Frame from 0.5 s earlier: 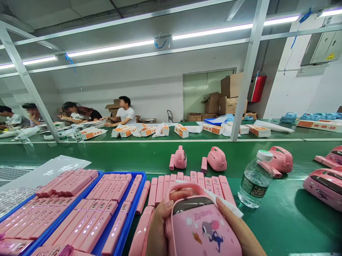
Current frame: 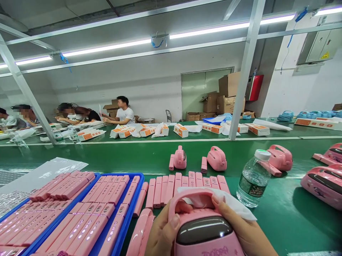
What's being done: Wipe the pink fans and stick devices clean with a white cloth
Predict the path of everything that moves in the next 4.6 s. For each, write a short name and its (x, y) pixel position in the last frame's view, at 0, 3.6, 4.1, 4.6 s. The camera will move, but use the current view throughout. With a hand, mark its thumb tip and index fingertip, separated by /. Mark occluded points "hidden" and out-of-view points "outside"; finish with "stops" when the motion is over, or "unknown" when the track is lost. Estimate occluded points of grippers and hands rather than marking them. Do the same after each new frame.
white cloth: (232, 204) hidden hidden (189, 220)
pink fan with handle and cartoon print: (203, 229) (141, 154) stops
pink fan with handle and dark panel: (141, 235) (141, 235) (141, 235) (151, 234)
pink stick device: hidden (125, 156) (133, 152) (134, 161)
left hand: (181, 214)/(189, 211) (126, 155)/(125, 156) (138, 158)/(137, 159) (154, 236)/(153, 211)

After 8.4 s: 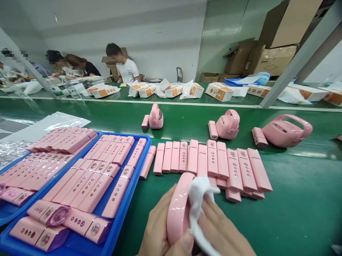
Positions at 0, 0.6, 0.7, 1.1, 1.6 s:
white cloth: (199, 206) (198, 209) (201, 210) (197, 213) (209, 210)
pink fan with handle and dark panel: (181, 213) (181, 219) (184, 220) (181, 217) (186, 225)
left hand: (195, 227)/(189, 188) (190, 218)/(187, 184) (186, 217)/(184, 182) (193, 218)/(194, 185) (180, 223)/(181, 185)
right hand: (198, 246)/(191, 215) (203, 242)/(195, 213) (204, 238)/(197, 208) (205, 253)/(194, 221) (208, 233)/(202, 203)

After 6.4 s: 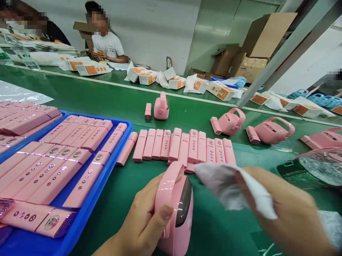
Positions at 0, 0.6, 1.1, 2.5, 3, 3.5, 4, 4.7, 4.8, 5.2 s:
white cloth: (232, 185) (178, 197) (195, 198) (196, 196) (184, 198) (187, 199) (193, 200) (187, 196) (196, 197) (181, 197)
pink fan with handle and dark panel: (175, 210) (160, 195) (170, 201) (174, 203) (169, 205) (169, 204) (174, 205) (169, 202) (174, 201) (165, 203)
left hand: (171, 203)/(182, 173) (163, 187)/(182, 177) (163, 188)/(186, 182) (170, 191)/(189, 192) (170, 190)/(189, 187) (171, 189)/(188, 195) (175, 191)/(183, 204) (167, 183)/(187, 180) (168, 183)/(188, 181) (169, 185)/(185, 191)
right hand: (235, 183)/(232, 183) (181, 221)/(171, 211) (188, 196)/(186, 182) (191, 200)/(186, 194) (187, 208)/(181, 208) (188, 207)/(183, 205) (190, 200)/(187, 199) (190, 202)/(186, 202) (189, 199)/(189, 197) (183, 202)/(190, 201)

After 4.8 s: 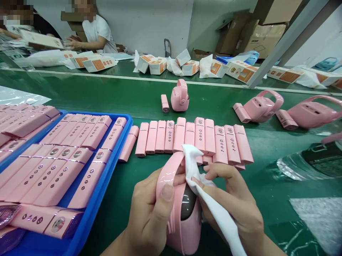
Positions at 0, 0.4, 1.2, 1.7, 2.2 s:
white cloth: (206, 196) (189, 196) (205, 198) (204, 197) (193, 194)
pink fan with handle and dark panel: (180, 205) (169, 207) (181, 208) (180, 207) (176, 214)
left hand: (172, 184)/(196, 180) (173, 187)/(192, 192) (176, 187)/(196, 187) (171, 186)/(190, 194) (172, 188)/(192, 189)
right hand: (198, 197)/(198, 196) (191, 202)/(199, 201) (198, 199)/(199, 199) (197, 203)/(202, 202) (191, 206)/(199, 201)

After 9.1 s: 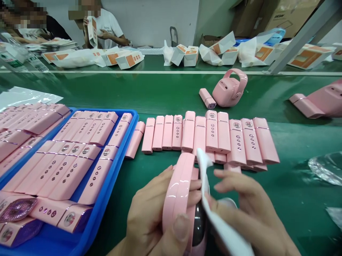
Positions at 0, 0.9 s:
white cloth: (216, 210) (209, 207)
left hand: (193, 224)/(208, 196) (201, 233)/(204, 197)
right hand: (209, 212)/(216, 204) (207, 231)/(214, 219)

